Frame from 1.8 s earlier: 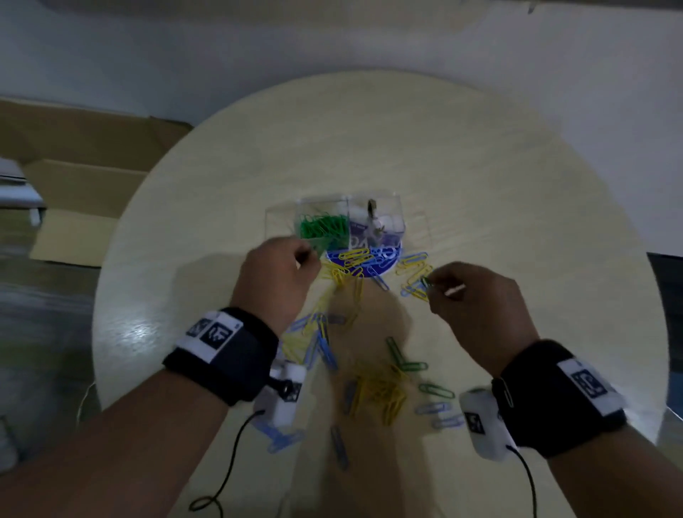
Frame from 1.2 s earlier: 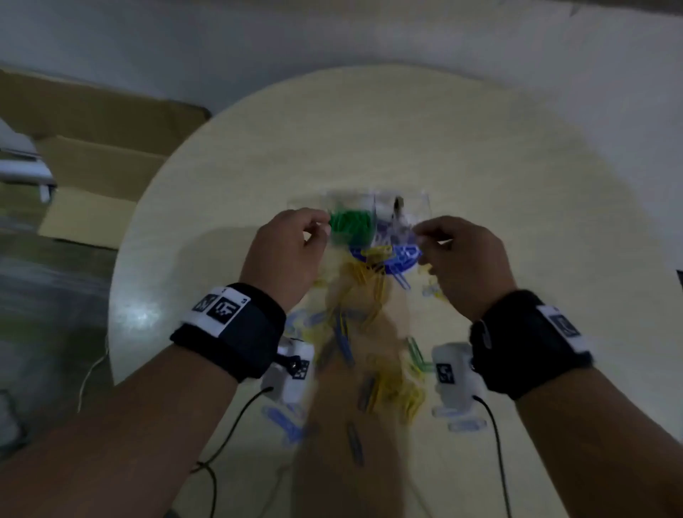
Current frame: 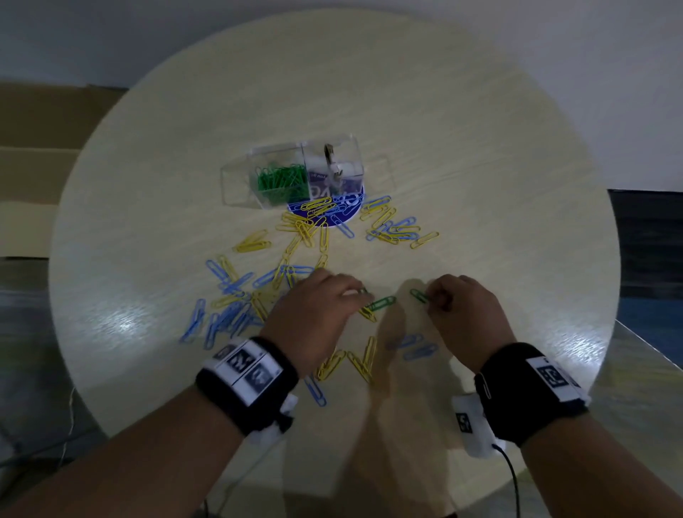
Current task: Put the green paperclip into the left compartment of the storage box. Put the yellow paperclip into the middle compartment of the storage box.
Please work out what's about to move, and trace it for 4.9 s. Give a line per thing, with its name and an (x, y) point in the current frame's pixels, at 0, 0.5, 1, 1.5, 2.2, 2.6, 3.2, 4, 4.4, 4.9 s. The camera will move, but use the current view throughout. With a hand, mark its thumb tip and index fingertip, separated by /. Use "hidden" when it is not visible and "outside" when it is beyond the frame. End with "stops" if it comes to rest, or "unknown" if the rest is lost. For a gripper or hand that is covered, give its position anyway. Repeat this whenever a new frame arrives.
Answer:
green paperclip: (419, 296) (421, 295) (415, 278) hidden hidden hidden hidden hidden hidden hidden
green paperclip: (362, 292) (385, 288) hidden hidden hidden hidden hidden hidden hidden hidden
yellow paperclips: hidden hidden hidden hidden hidden hidden hidden (229, 253) (230, 260) (242, 261)
yellow paperclip: hidden hidden hidden hidden hidden hidden hidden (279, 239) (276, 254) (277, 248)
left hand: (342, 313)/(367, 302) (374, 291)/(373, 290) (363, 295)/(358, 287) (253, 166)/(251, 161) (294, 398)/(298, 356) (288, 299)/(290, 263) (305, 254)/(308, 222) (219, 288)/(232, 273) (234, 269)/(239, 245) (228, 268)/(235, 259)
right hand: (436, 308)/(428, 299) (432, 310)/(430, 302) (427, 295)/(427, 288) (301, 174)/(299, 166) (330, 375)/(333, 316) (347, 271)/(364, 230) (328, 268)/(330, 220) (361, 258)/(376, 229) (275, 265)/(279, 239) (283, 248)/(282, 245)

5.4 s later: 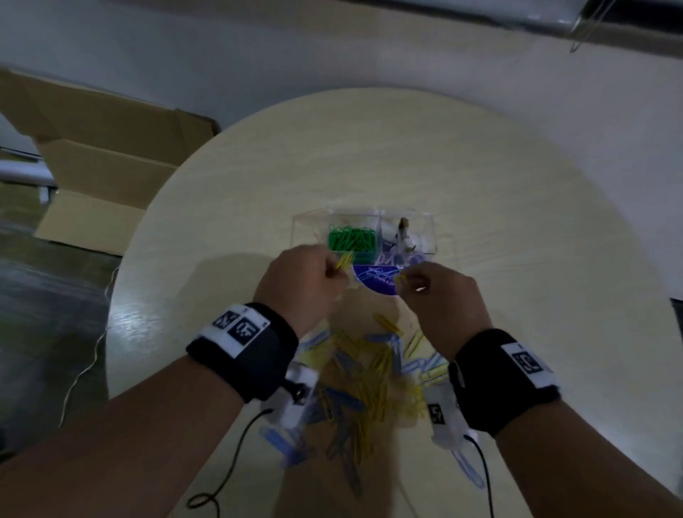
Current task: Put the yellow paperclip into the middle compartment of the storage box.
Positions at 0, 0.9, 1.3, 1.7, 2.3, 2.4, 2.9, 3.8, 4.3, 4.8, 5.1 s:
yellow paperclips: (344, 262) (387, 246) (387, 246) (387, 246) (387, 246) (387, 246) (387, 246) (387, 246) hidden hidden hidden
yellow paperclip: hidden hidden (317, 309) (320, 314) (325, 322) (326, 323) (330, 330) (342, 305) hidden hidden hidden
yellow paperclip: hidden hidden (444, 326) (447, 323) (451, 320) (449, 320) (421, 332) (432, 327) (445, 237) hidden hidden
left hand: (343, 274)/(335, 278) (305, 302)/(316, 299) (307, 397)/(319, 379) (303, 315)/(317, 304) (336, 348)/(341, 346) (331, 347)/(334, 347) (325, 342)/(329, 327) (344, 307)/(330, 310) (384, 209)/(385, 219) (299, 275)/(307, 274) (315, 431)/(330, 398)
right hand: (402, 284)/(398, 280) (425, 264)/(419, 259) (379, 455)/(372, 396) (397, 336)/(399, 332) (465, 329)/(459, 320) (464, 333)/(457, 325) (424, 350)/(422, 331) (435, 339)/(435, 338) (441, 249)/(444, 240) (427, 231)/(424, 227) (412, 403)/(409, 364)

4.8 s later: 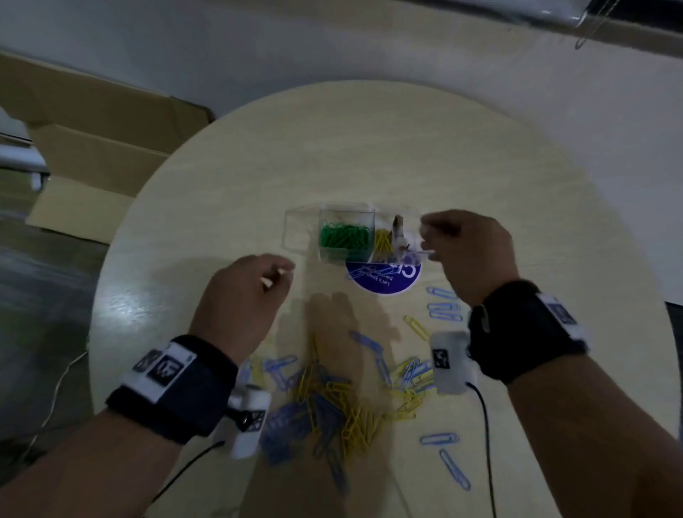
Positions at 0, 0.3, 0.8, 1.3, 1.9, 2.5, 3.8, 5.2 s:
yellow paperclip: (416, 328) (416, 328) (416, 328) (414, 335) (403, 342) hidden hidden hidden
yellow paperclip: hidden (260, 329) (260, 329) (260, 329) (261, 332) (258, 373) (300, 345) (358, 259)
yellow paperclip: hidden (312, 348) (312, 348) (312, 348) (312, 348) (310, 350) hidden (446, 302)
left hand: (288, 271)/(297, 270) (301, 430)/(318, 396) (255, 369)/(271, 357) (225, 338)/(224, 337) (249, 329)/(265, 317) (241, 378)/(243, 384) (303, 349)/(302, 345) (357, 271)/(355, 270)
right hand: (422, 228)/(419, 224) (401, 404)/(399, 364) (396, 398)/(395, 373) (417, 346)/(411, 336) (401, 343)/(402, 339) (323, 349)/(319, 343) (386, 418)/(382, 410) (441, 312)/(442, 306)

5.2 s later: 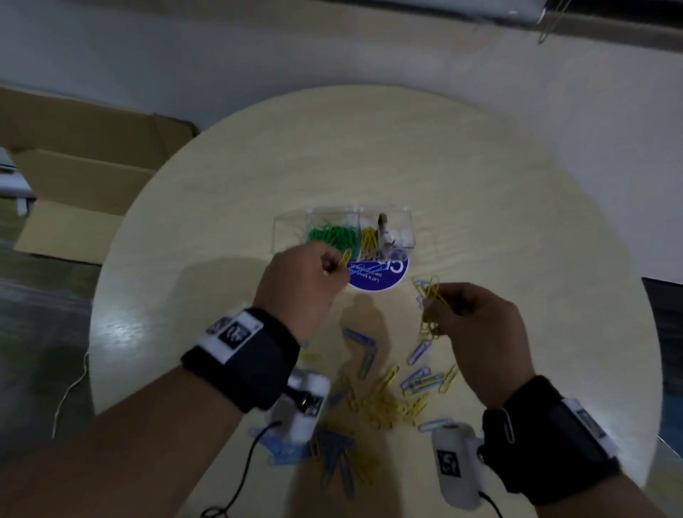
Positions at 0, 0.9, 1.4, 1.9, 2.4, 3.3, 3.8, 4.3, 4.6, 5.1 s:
yellow paperclip: (297, 412) (297, 412) (297, 412) (297, 412) (297, 412) (297, 412) (297, 412) (307, 397) (311, 399) (318, 403)
left hand: (345, 271)/(343, 270) (301, 263)/(305, 256) (313, 347)/(317, 350) (311, 348)/(317, 343) (303, 356)/(312, 355) (291, 375)/(302, 365) (312, 478)/(326, 447) (296, 385)/(299, 375) (312, 380)/(310, 380) (306, 394)/(316, 384)
right hand: (427, 303)/(428, 298) (389, 218)/(387, 216) (359, 258)/(364, 266) (365, 251)/(372, 263) (369, 224)/(375, 231) (399, 375)/(412, 338) (379, 492)/(384, 433) (444, 393)/(456, 380) (458, 391)/(451, 380) (418, 412)/(412, 404)

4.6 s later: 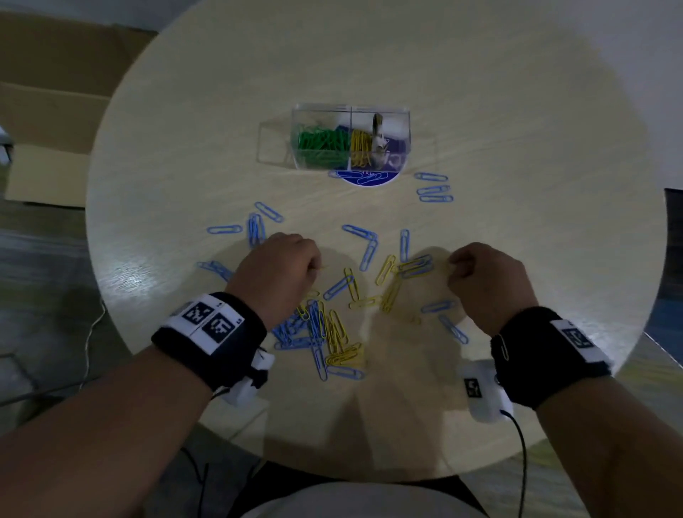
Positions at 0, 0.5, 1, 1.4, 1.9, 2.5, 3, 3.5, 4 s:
yellow paperclip: (311, 268) (316, 274) (340, 291) (336, 283) (354, 129) hidden hidden hidden hidden
yellow paperclip: hidden hidden hidden hidden hidden hidden (301, 300) (291, 279) (264, 266)
left hand: (314, 270)/(312, 270) (308, 283)/(318, 275) (332, 293)/(334, 287) (334, 287)/(336, 279) (355, 140)/(351, 134) (306, 161)/(314, 155) (291, 311)/(292, 296) (281, 287)/(284, 276) (264, 295)/(268, 295)
right hand: (458, 274)/(451, 266) (418, 291)/(412, 284) (405, 288)/(400, 288) (401, 290)/(396, 294) (430, 227)/(420, 215) (376, 118)/(376, 116) (375, 324)/(362, 312) (375, 305)/(364, 285) (369, 314)/(367, 304)

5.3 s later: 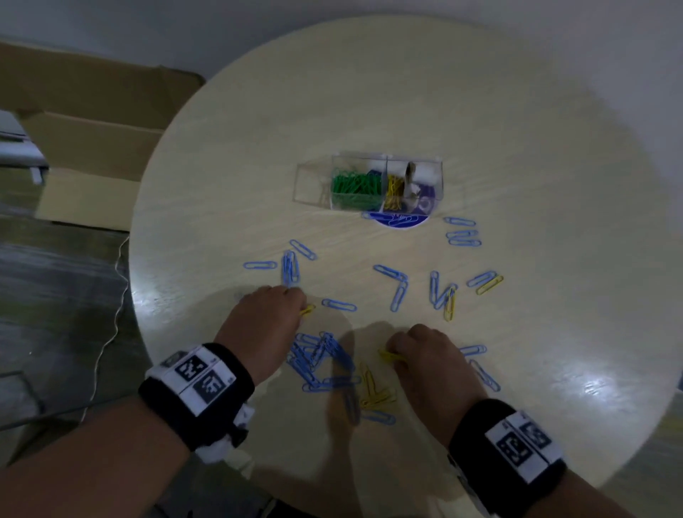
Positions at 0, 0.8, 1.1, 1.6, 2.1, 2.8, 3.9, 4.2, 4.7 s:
bunch of yellow paperclips: (391, 356) (470, 216) (433, 163) (398, 187) hidden hidden hidden hidden hidden
yellow paperclip: (306, 311) (403, 159) (399, 179) hidden hidden hidden hidden hidden hidden
yellow paperclip: (490, 284) (490, 284) (490, 284) (490, 284) (490, 284) (486, 272) (485, 276) (451, 292) hidden
bunch of yellow paperclips: (375, 392) (375, 392) (375, 392) (375, 392) (375, 392) (375, 392) (357, 350) (358, 348) (363, 347)
left hand: (293, 327)/(295, 317) (405, 163)/(396, 157) (372, 155)/(367, 137) (349, 305)/(359, 292) (337, 348)/(325, 292) (343, 363)/(352, 352) (340, 369)/(344, 362) (346, 358)/(347, 349) (345, 381)/(340, 369)
right hand: (404, 376)/(393, 362) (455, 227)/(455, 218) (426, 172)/(422, 174) (470, 277)/(462, 264) (383, 414)/(395, 350) (498, 307)/(488, 284) (487, 281)/(488, 278) (456, 307)/(461, 301) (461, 313)/(465, 316)

